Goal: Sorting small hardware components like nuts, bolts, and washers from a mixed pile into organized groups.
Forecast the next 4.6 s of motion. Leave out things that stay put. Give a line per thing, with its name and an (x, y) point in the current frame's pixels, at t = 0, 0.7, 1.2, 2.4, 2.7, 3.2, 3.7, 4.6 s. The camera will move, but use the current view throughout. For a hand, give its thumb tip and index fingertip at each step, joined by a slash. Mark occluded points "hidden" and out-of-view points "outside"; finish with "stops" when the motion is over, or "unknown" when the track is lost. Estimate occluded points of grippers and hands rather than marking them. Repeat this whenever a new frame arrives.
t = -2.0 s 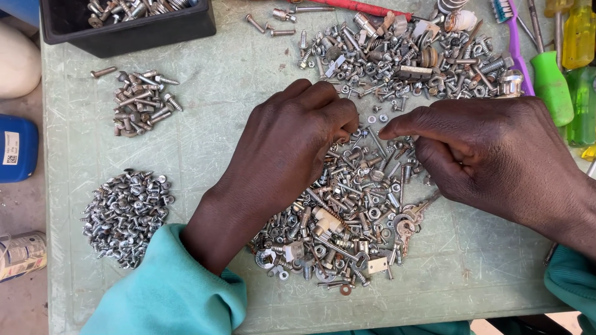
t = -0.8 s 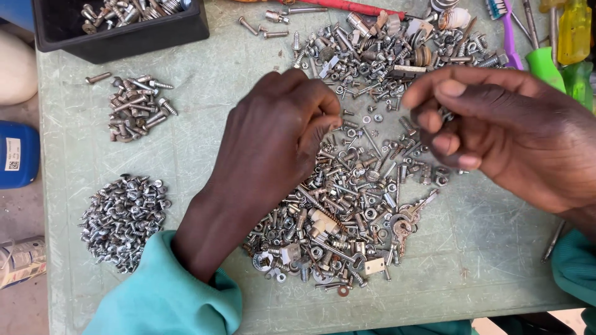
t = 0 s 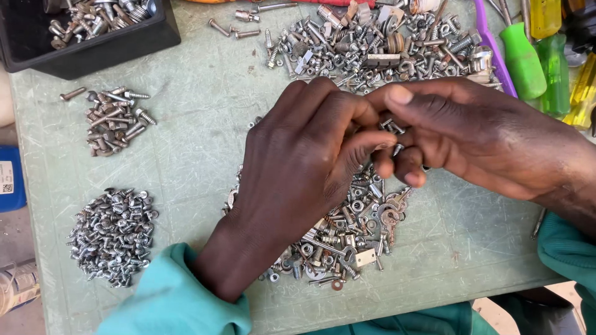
bunch of small silver screws: (394, 132) (437, 129) hidden hidden hidden hidden (439, 85) hidden
left hand: (390, 133)/(360, 125) (311, 170)/(346, 164) (317, 160)/(344, 157) (335, 149)/(327, 161) (294, 86)/(298, 140) (299, 90)/(305, 142) (306, 99)/(309, 144) (312, 107)/(314, 86)
right hand: (397, 98)/(355, 136) (418, 156)/(413, 147) (404, 161)/(393, 150) (430, 87)/(393, 106) (443, 97)/(398, 104) (388, 139)/(378, 119) (476, 58)/(440, 84) (385, 177)/(336, 179)

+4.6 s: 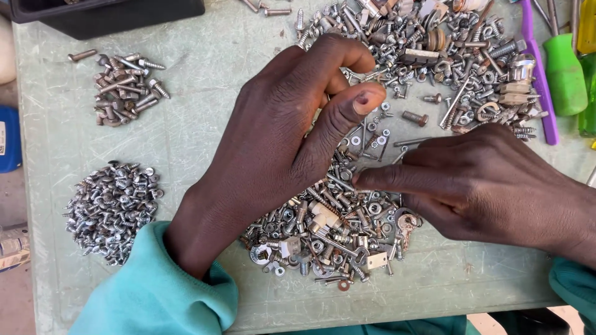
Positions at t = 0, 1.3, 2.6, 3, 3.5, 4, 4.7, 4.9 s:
bunch of small silver screws: hidden hidden hidden hidden (483, 163) (492, 147) hidden hidden
left hand: (373, 95)/(367, 73) (376, 94)/(367, 99) (373, 95)/(361, 99) (371, 94)/(361, 100) (375, 98)/(358, 104) (375, 100)/(357, 108) (376, 97)/(358, 110) (378, 101)/(360, 114)
right hand: (413, 179)/(364, 176) (429, 155)/(390, 169) (470, 113)/(455, 147) (407, 217)/(389, 204) (412, 193)/(417, 195) (504, 103)/(477, 145) (453, 192)/(436, 199) (481, 143)/(459, 150)

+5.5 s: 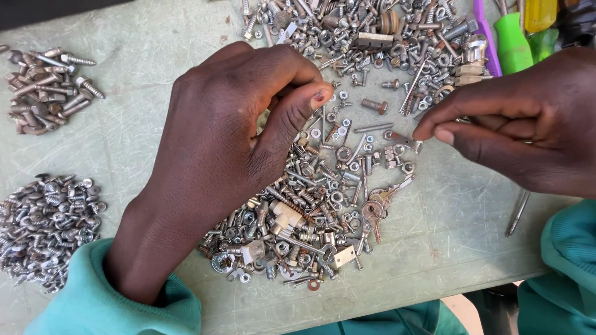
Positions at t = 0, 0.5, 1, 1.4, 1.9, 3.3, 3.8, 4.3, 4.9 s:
left hand: (323, 88)/(312, 99) (324, 87)/(313, 100) (322, 88)/(313, 100) (343, 106)/(331, 111) (413, 170)/(417, 140) (295, 104)/(298, 89) (264, 121)/(307, 115) (258, 113)/(305, 85) (261, 102)/(301, 67)
right hand: (432, 132)/(412, 138) (407, 161)/(399, 154) (398, 174)/(399, 163) (399, 178)/(395, 161) (403, 164)/(412, 147) (399, 157)/(348, 142) (404, 87)/(379, 72) (346, 112)/(337, 100) (430, 36)/(417, 55)

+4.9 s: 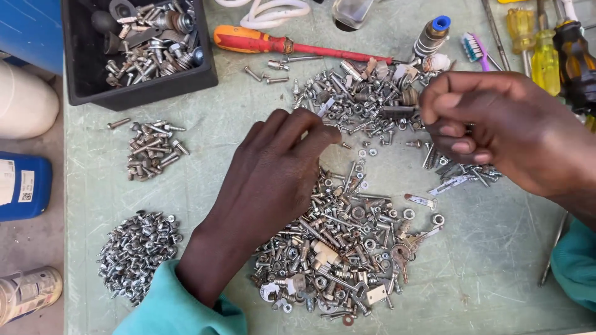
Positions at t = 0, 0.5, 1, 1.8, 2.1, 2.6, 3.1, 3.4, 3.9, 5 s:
left hand: (308, 162)/(339, 138) (337, 155)/(342, 141) (341, 164)/(343, 147) (312, 160)/(342, 135) (304, 174)/(347, 130) (308, 143)/(328, 116) (316, 149)/(334, 121) (347, 170)/(345, 142) (338, 164)/(344, 142) (305, 156)/(332, 128)
right hand: (441, 113)/(431, 127) (409, 152)/(386, 145) (402, 161)/(376, 149) (417, 140)/(386, 123) (416, 143)/(389, 132) (376, 175)/(373, 163) (377, 172)/(368, 151) (426, 130)/(418, 131) (406, 145)/(370, 121) (428, 151)/(395, 156)

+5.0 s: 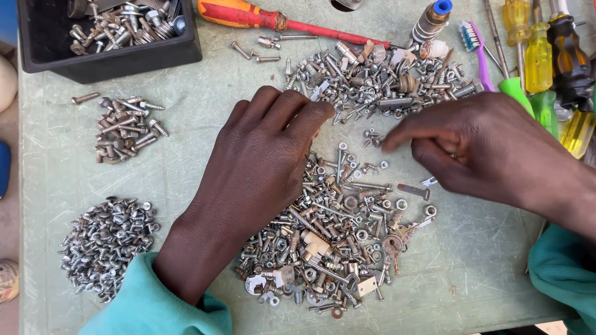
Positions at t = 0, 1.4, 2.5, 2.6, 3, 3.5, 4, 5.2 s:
bunch of small silver screws: hidden hidden hidden hidden hidden hidden (427, 150) (379, 188)
left hand: (298, 144)/(328, 114) (290, 128)/(297, 124) (280, 136)/(325, 102) (272, 125)/(317, 92) (298, 120)/(302, 104) (285, 126)/(294, 101) (359, 115)/(366, 109) (324, 111)/(330, 93)
right hand: (424, 142)/(390, 147) (407, 148)/(371, 149) (416, 136)/(387, 138) (417, 137)/(385, 138) (415, 141)/(385, 145) (401, 134)/(367, 139) (416, 106)/(369, 140) (356, 194)/(352, 196)

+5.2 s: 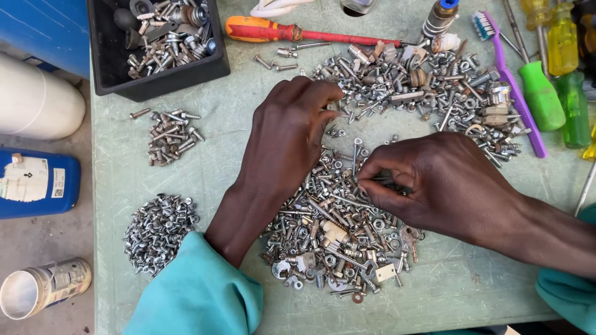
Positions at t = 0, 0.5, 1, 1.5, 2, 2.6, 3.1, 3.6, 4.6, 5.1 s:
bunch of small silver screws: (391, 181) (396, 172) (387, 179) hidden hidden (433, 151) (413, 132) (348, 158) (186, 174) (88, 251)
small silver screw: hidden hidden hidden (337, 102) (339, 107) (340, 108) (331, 141) hidden hidden hidden
left hand: (336, 112)/(340, 95) (319, 129)/(340, 115) (342, 111)/(340, 107) (333, 108)/(334, 100) (334, 112)/(346, 94) (332, 111)/(345, 106) (313, 96)/(366, 120) (292, 106)/(380, 114) (162, 144)/(201, 106) outside/(87, 202)
right hand: (370, 188)/(365, 190) (375, 183)/(373, 182) (369, 185)/(367, 187) (377, 187)/(352, 183) (383, 185)/(361, 175) (391, 176)/(397, 177) (424, 110)/(400, 120) (387, 124)/(353, 132) unknown

